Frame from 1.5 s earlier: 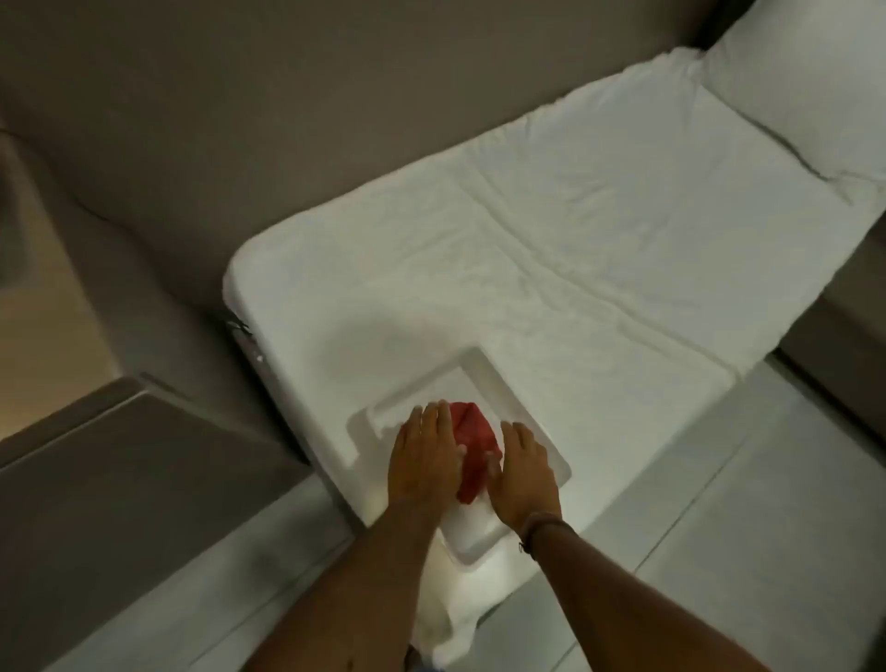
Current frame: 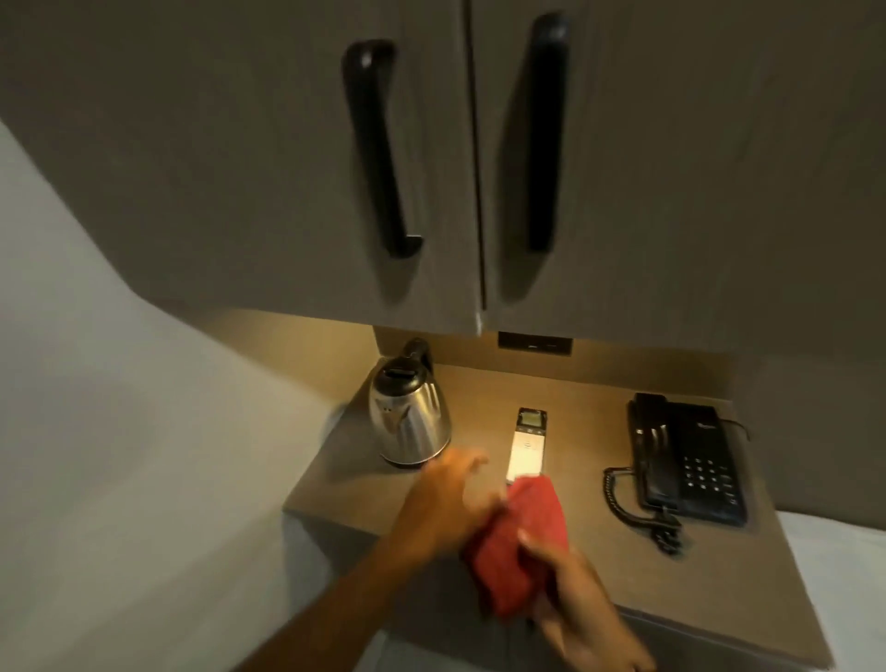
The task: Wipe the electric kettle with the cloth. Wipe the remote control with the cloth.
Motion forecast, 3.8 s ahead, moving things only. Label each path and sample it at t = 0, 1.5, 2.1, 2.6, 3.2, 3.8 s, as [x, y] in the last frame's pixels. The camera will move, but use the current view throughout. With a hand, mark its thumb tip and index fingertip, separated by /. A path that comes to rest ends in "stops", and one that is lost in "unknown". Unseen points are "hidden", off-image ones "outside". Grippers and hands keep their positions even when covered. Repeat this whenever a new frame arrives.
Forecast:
red cloth: [519, 543] [426, 386] [409, 455] [545, 505] [509, 398] [514, 427]
left hand: [508, 493]/[491, 451] [408, 426]/[411, 353] [418, 431]/[413, 352] [522, 471]/[486, 410] [544, 479]/[505, 452] [542, 477]/[506, 451]
right hand: [515, 557]/[517, 531] [417, 398]/[438, 372] [411, 452]/[427, 439] [544, 506]/[566, 494] [516, 413]/[510, 395] [523, 427]/[512, 428]

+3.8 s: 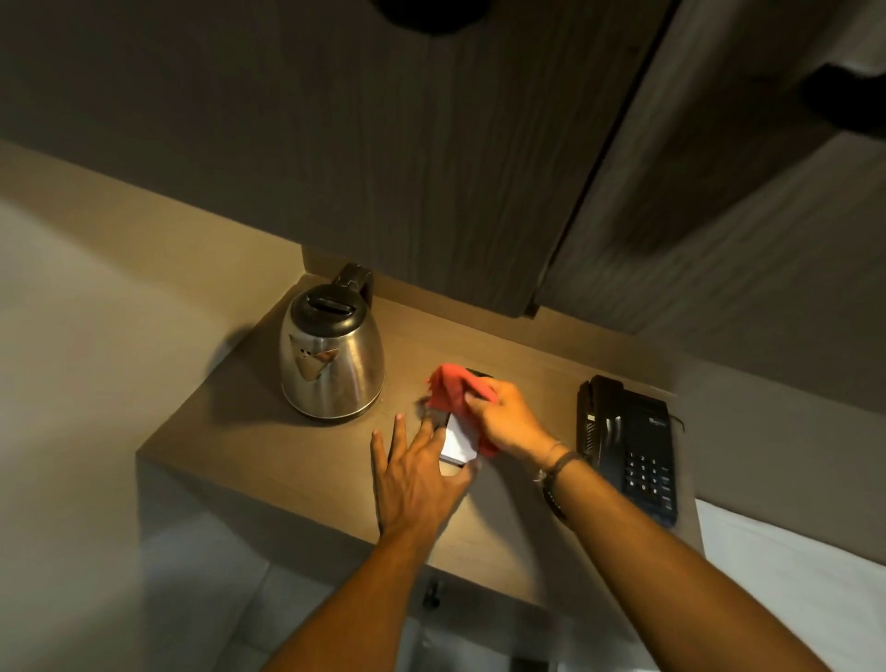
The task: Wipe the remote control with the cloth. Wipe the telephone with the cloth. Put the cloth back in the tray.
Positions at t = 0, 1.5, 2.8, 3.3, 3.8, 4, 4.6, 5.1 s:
red cloth: [461, 396] [718, 459] [654, 366] [651, 528] [638, 394] [653, 422] outside outside
left hand: [482, 459]/[443, 419] [646, 515]/[575, 430] [640, 512]/[583, 444] [631, 518]/[591, 453] [638, 509]/[579, 443] [637, 510]/[581, 446] outside/[703, 633] outside
right hand: [471, 398]/[457, 396] [731, 442]/[721, 432] [662, 392]/[642, 389] [658, 515]/[633, 500] [637, 422]/[633, 383] [638, 454]/[641, 407] outside/[769, 647] outside

